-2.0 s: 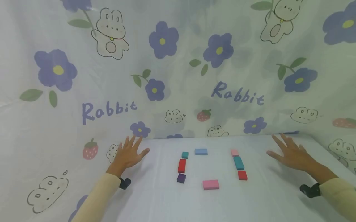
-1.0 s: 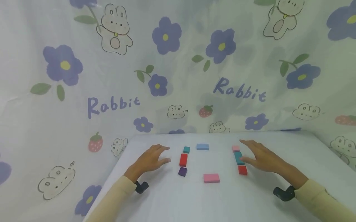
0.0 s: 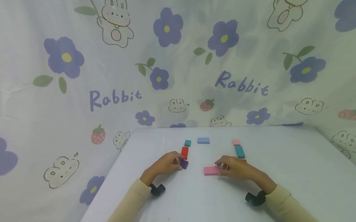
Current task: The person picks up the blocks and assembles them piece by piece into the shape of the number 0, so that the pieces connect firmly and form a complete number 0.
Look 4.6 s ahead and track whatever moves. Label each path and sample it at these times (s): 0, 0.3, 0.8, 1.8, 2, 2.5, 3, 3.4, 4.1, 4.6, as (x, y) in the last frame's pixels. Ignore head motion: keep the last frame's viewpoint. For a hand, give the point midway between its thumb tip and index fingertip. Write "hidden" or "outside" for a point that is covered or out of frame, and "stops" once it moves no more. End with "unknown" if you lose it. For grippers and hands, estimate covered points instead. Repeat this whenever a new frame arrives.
small purple block: (184, 164) (185, 165) (192, 162) (199, 165) stops
left hand: (177, 166) (178, 167) (185, 164) (193, 167) stops

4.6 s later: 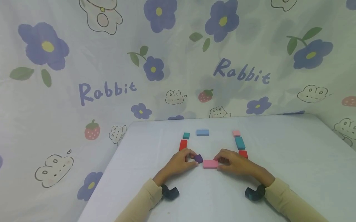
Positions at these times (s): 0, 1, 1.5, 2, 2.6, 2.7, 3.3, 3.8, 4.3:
small red square block: (243, 154) (243, 154) (243, 154) (243, 155) (240, 152) (238, 150) (230, 151) (227, 152) (225, 154)
right hand: (210, 166) (235, 148) (243, 154) (241, 156) (238, 154) (236, 153) (229, 153) (225, 155) (223, 156)

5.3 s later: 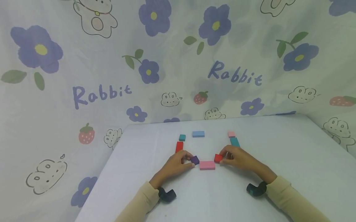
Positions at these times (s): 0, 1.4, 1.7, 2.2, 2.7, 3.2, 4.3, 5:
right hand: (216, 161) (216, 162) (216, 162) (216, 162) (216, 162) (216, 162) (233, 141) (231, 145)

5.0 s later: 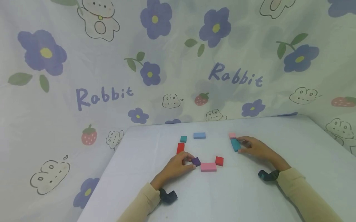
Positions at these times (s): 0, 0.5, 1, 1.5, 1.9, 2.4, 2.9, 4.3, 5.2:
long teal block: (236, 145) (236, 145) (236, 146) (237, 147) (236, 145) (231, 142) (222, 144) (216, 147) (218, 149)
right hand: (232, 146) (230, 146) (231, 147) (233, 148) (233, 145) (228, 144) (219, 146) (213, 149) (214, 151)

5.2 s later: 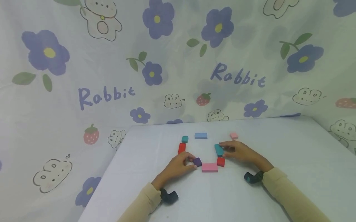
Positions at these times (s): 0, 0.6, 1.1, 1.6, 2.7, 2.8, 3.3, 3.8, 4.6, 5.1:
left hand: (190, 164) (190, 164) (190, 164) (190, 164) (190, 164) (190, 164) (190, 164) (185, 152) (171, 148) (172, 149)

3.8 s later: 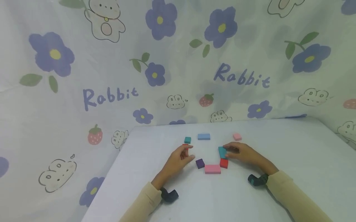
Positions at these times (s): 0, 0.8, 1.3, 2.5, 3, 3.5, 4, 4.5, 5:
long red block: (186, 150) (186, 150) (186, 150) (185, 149) (193, 149) (198, 150) stops
left hand: (187, 153) (174, 149) (175, 150) (177, 150) (185, 150) (189, 150) stops

